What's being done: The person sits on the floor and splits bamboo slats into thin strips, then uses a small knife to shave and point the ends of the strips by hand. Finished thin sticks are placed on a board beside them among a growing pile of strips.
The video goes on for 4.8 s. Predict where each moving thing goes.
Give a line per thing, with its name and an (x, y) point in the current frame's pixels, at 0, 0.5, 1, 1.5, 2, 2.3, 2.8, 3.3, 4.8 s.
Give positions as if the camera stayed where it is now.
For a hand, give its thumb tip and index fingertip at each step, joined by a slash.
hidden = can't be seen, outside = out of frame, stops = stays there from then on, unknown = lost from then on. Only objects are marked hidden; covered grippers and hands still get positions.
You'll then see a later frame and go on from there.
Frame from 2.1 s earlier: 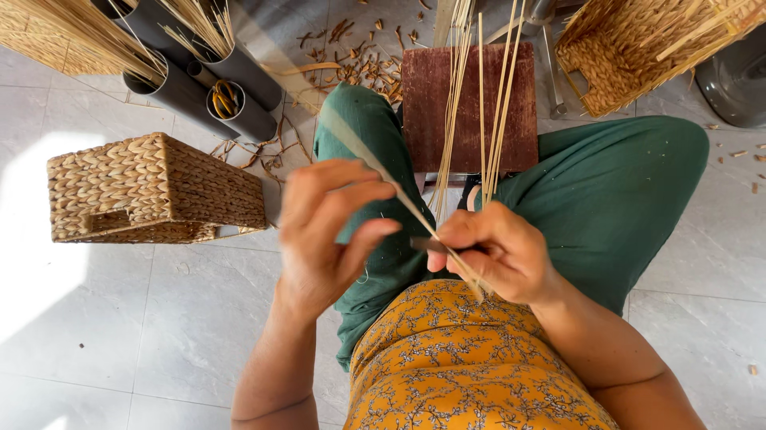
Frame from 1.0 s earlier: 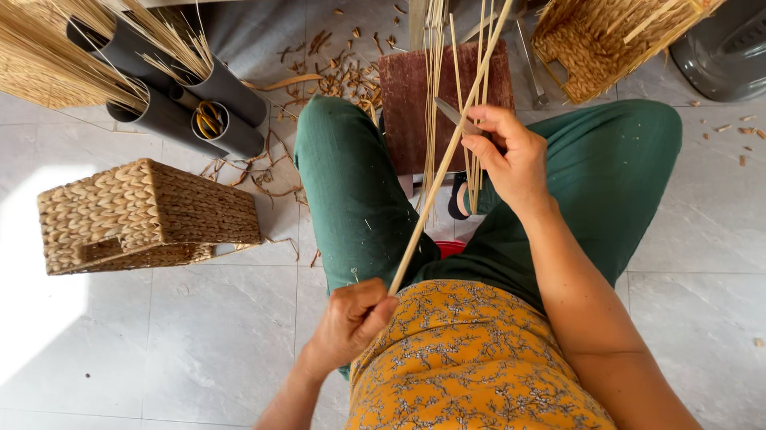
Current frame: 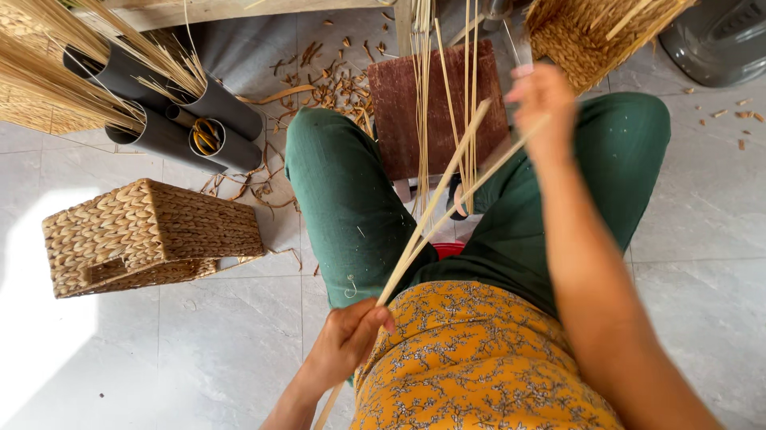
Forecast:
small knife: (522, 69) (454, 168) (487, 133) (465, 119) (412, 188) (414, 172) (520, 20) (475, 72) (473, 88)
long bamboo slat: (401, 265) (425, 180) (397, 125) (393, 108) (380, 97) (384, 14) (398, 3) (386, 14) (383, 11)
split bamboo strip: (473, 191) (464, 94) (468, 139) (470, 93) (446, 66) stops
left hand: (377, 299)/(384, 320) (421, 203)/(432, 211) (401, 141)/(407, 129) (405, 134)/(406, 126) (392, 91)/(392, 81) outside (442, 11)/(451, 5) (434, 40)/(437, 35) (433, 56)/(438, 50)
right hand: (511, 82)/(508, 72) (434, 161)/(428, 170) (462, 128)/(465, 137) (447, 120)/(450, 114) (400, 201)/(401, 204) (406, 180)/(400, 175) (532, 16)/outside (483, 66)/(451, 43) (483, 90)/(457, 63)

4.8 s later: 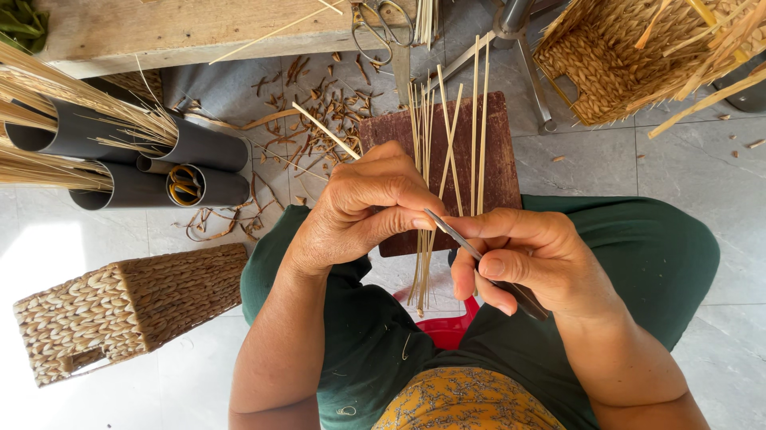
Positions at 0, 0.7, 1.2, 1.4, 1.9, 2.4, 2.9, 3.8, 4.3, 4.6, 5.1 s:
small knife: (481, 259) (478, 257) (474, 245) (481, 243) (484, 235) (465, 217) (482, 166) (476, 200) (474, 214) (447, 240) (472, 235)
long bamboo slat: (369, 165) (356, 174) (369, 188) (365, 196) (368, 188) (448, 166) (457, 157) (388, 188) (457, 163) (409, 172) (464, 171)
split bamboo strip: hidden hidden hidden hidden hidden hidden hidden hidden (455, 154) (406, 160) (476, 165)
thin bamboo sliver: hidden hidden hidden hidden hidden hidden hidden hidden hidden (377, 131) (335, 150)
left hand: (432, 227)/(438, 213) (435, 227)/(438, 215) (442, 225)/(444, 212) (439, 223)/(443, 211) (430, 215)/(431, 203) (416, 240)/(394, 215) (428, 303)/(407, 318) (388, 327)/(389, 334) (447, 259)/(445, 244) (403, 183)/(408, 171) (373, 193)/(383, 189)
right hand: (493, 261)/(461, 223) (486, 254)/(461, 227) (484, 242)/(467, 213) (492, 244)/(467, 209) (495, 239)/(476, 204) (467, 230)/(471, 204) (462, 178)/(472, 152) (464, 191)/(449, 187) (455, 220)/(443, 226) (430, 248)/(419, 251) (453, 210)/(441, 215)

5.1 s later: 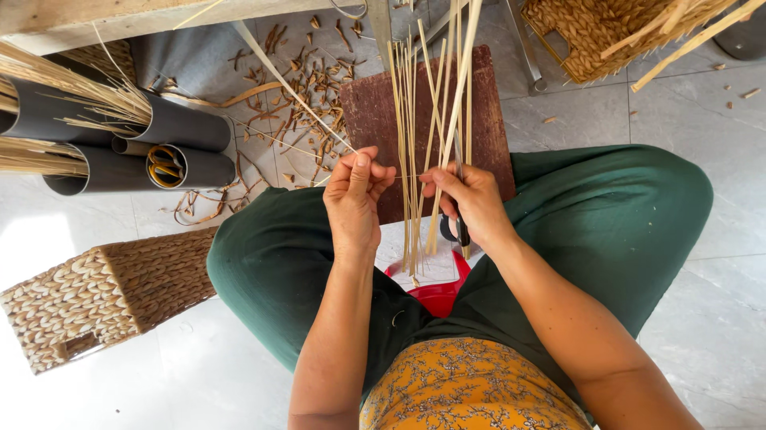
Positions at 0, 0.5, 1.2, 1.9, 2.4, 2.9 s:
small knife: (461, 197) (490, 164) (439, 216) (444, 203) (433, 246) (484, 218)
long bamboo slat: (450, 131) (491, 123) (380, 132) (380, 134) (366, 193) (370, 157)
split bamboo strip: (460, 119) (502, 113) (410, 133) (423, 133) stops
thin bamboo sliver: (314, 113) (234, 220) hidden hidden hidden hidden
left hand: (356, 158)/(367, 154) (138, 145)/(139, 136) (389, 136)/(391, 134) (392, 147)/(389, 136) (328, 120)/(325, 99) (401, 207)/(414, 188)
right hand: (440, 172)/(429, 179) (472, 145)/(460, 151) (418, 208)/(408, 216) (428, 212)/(421, 206) (419, 258)/(419, 261) (456, 221)/(453, 228)

